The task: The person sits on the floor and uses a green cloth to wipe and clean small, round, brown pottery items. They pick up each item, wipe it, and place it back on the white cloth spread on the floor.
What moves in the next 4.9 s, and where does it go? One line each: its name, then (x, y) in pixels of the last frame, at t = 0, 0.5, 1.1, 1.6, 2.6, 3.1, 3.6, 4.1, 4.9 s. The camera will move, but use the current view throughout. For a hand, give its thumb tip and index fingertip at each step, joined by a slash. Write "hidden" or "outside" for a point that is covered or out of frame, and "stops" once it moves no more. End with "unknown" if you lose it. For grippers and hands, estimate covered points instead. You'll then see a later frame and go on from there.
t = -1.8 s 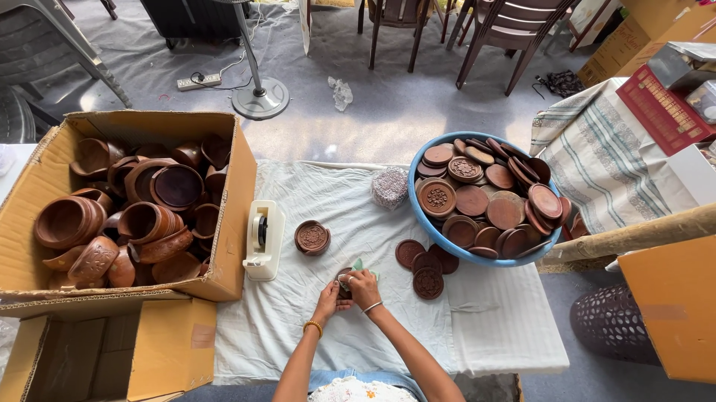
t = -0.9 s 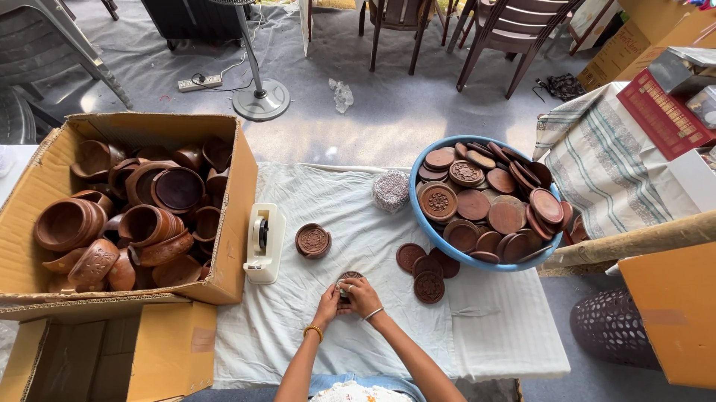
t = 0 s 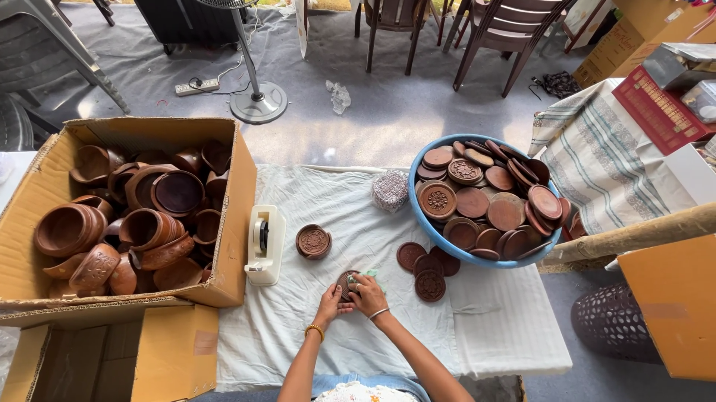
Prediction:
green cloth: (358, 278) (355, 279) (354, 275) (352, 274) (348, 273) (348, 273) (355, 284) (344, 275) (344, 279)
left hand: (340, 282)/(347, 283) (341, 283)/(349, 282) (340, 282)/(347, 281) (340, 282)/(347, 280) (346, 288)/(345, 281) (346, 290)/(344, 282) (344, 290)/(343, 282) (345, 289)/(343, 282) (352, 296)/(347, 283)
right hand: (352, 292)/(352, 280) (349, 289)/(343, 281) (354, 286)/(345, 277) (353, 283)/(344, 273) (347, 281)/(340, 274) (346, 280)/(340, 274) (357, 290)/(353, 280) (344, 283)/(337, 275) (342, 278)/(339, 274)

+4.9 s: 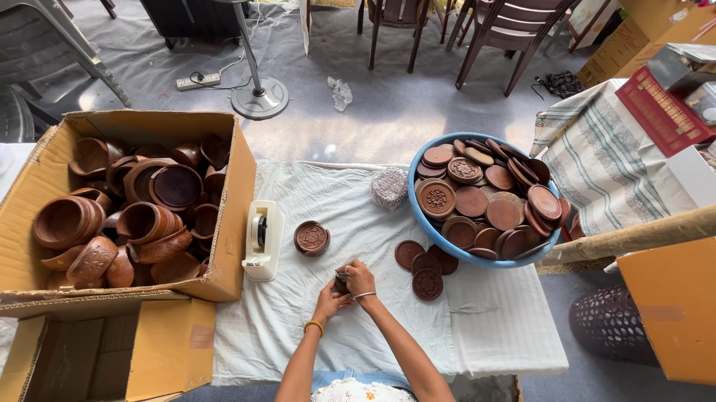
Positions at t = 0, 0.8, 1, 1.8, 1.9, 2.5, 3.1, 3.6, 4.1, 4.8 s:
green cloth: (343, 276) (348, 284) (342, 274) (340, 275) (341, 282) (356, 279) (352, 268) (355, 285) (339, 277) (336, 291)
left hand: (351, 293)/(346, 280) (350, 292)/(345, 281) (349, 291)/(344, 281) (349, 291)/(345, 284) (348, 291)/(344, 282) (343, 282)/(343, 282) (343, 283)/(343, 283) (344, 284)/(343, 282) (343, 283)/(343, 281) (314, 265)/(342, 258)
right hand: (341, 275)/(338, 270) (349, 289)/(342, 281) (339, 276)/(337, 268) (338, 276)/(335, 270) (342, 280)/(337, 275) (361, 287)/(351, 282) (349, 271)/(344, 266) (353, 288)/(351, 281) (336, 277)/(333, 269) (329, 291)/(328, 279)

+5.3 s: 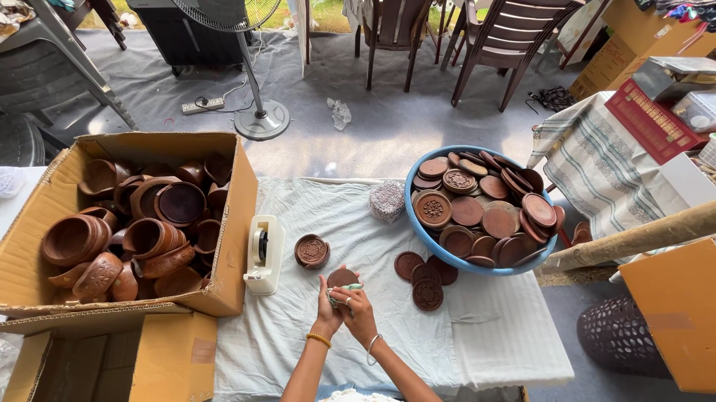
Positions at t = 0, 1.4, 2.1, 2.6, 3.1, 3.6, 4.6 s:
left hand: (319, 273)/(346, 264) (324, 275)/(344, 267) (328, 283)/(344, 275) (329, 283)/(343, 269) (331, 281)/(344, 268) (357, 296)/(355, 284) (343, 308)/(346, 294)
right hand: (340, 304)/(331, 291) (346, 302)/(336, 285) (340, 293)/(332, 282) (342, 291)/(333, 279) (343, 299)/(335, 284) (352, 289)/(344, 274) (347, 303)/(334, 288)

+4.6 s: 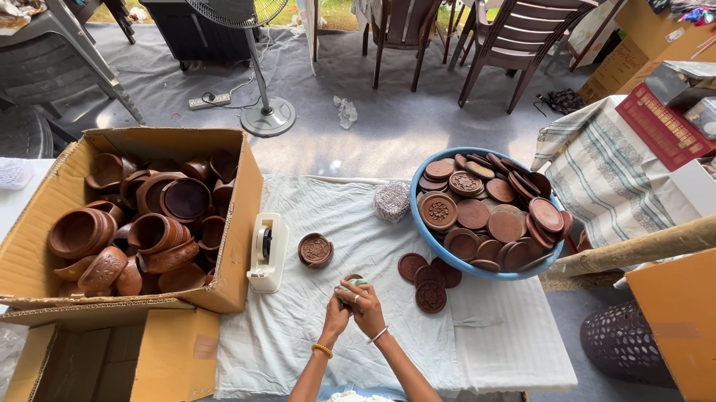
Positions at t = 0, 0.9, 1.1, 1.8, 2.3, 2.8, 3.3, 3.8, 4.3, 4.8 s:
round brown coaster: (352, 288) (347, 267) (348, 278) (346, 284) (345, 288) (343, 286) (339, 282) (334, 283) (334, 281) (329, 280)
green cloth: (351, 289) (351, 276) (354, 274) (352, 270) (351, 274) (348, 275) (345, 277) (344, 280) (342, 283) (340, 285)
left hand: (348, 305)/(351, 291) (327, 262)/(342, 270) (337, 270)/(346, 267) (335, 273)/(344, 274) (333, 276)/(344, 278) (333, 275)/(340, 276) (327, 274)/(338, 272) (326, 275)/(333, 274) (320, 275)/(330, 272) (317, 277)/(323, 272)
right hand: (353, 300)/(340, 285) (345, 294)/(333, 278) (358, 284)/(346, 269) (355, 279)/(347, 262) (352, 285)/(343, 267) (348, 289)/(340, 271) (345, 293)/(335, 275) (341, 300)/(330, 283) stops

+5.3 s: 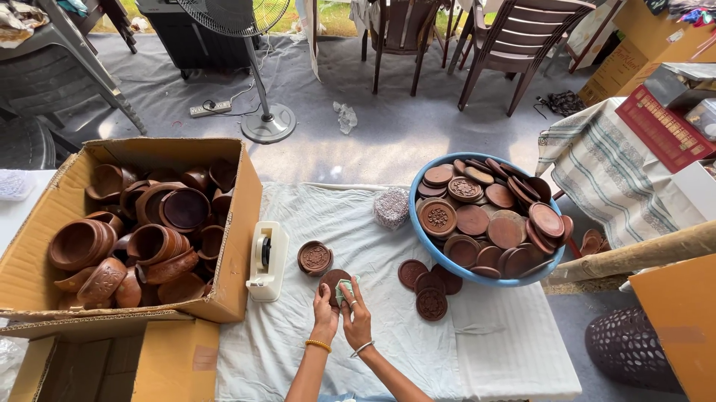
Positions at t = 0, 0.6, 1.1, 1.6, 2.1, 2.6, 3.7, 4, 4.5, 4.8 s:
round brown coaster: (335, 286) (336, 288) (342, 294) (342, 297) (348, 310) (341, 286) (339, 291) (351, 310) (349, 300) (345, 292)
green cloth: (345, 291) (348, 292) (349, 297) (346, 293) (352, 300) (355, 298) (354, 298) (355, 295) (365, 295) (360, 298)
left hand: (324, 283)/(329, 276) (325, 282)/(331, 277) (330, 285)/(338, 281) (329, 286)/(337, 283) (340, 293)/(347, 303) (336, 286)/(342, 286) (339, 288)/(342, 285) (349, 300)/(356, 302) (351, 302)/(352, 301) (349, 291)/(346, 289)
right hand: (344, 301)/(340, 282) (348, 295)/(344, 282) (350, 293)/(345, 282) (348, 294)/(341, 282) (355, 297)/(347, 288) (354, 295)/(352, 282) (352, 299)/(347, 284) (360, 292)/(351, 281) (362, 294)/(356, 283) (360, 298)/(360, 282)

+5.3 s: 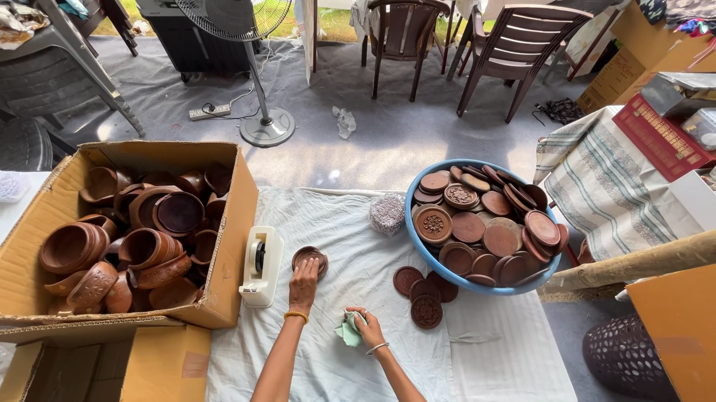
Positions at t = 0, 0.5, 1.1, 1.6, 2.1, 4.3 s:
green cloth: (349, 329) (348, 331) (347, 333) (346, 331) (348, 331) (436, 270)
left hand: (313, 270)/(316, 256) (316, 271)/(319, 253) (325, 262)/(287, 246) (326, 256)/(287, 263) (321, 262)/(286, 262) (349, 323)/(341, 300)

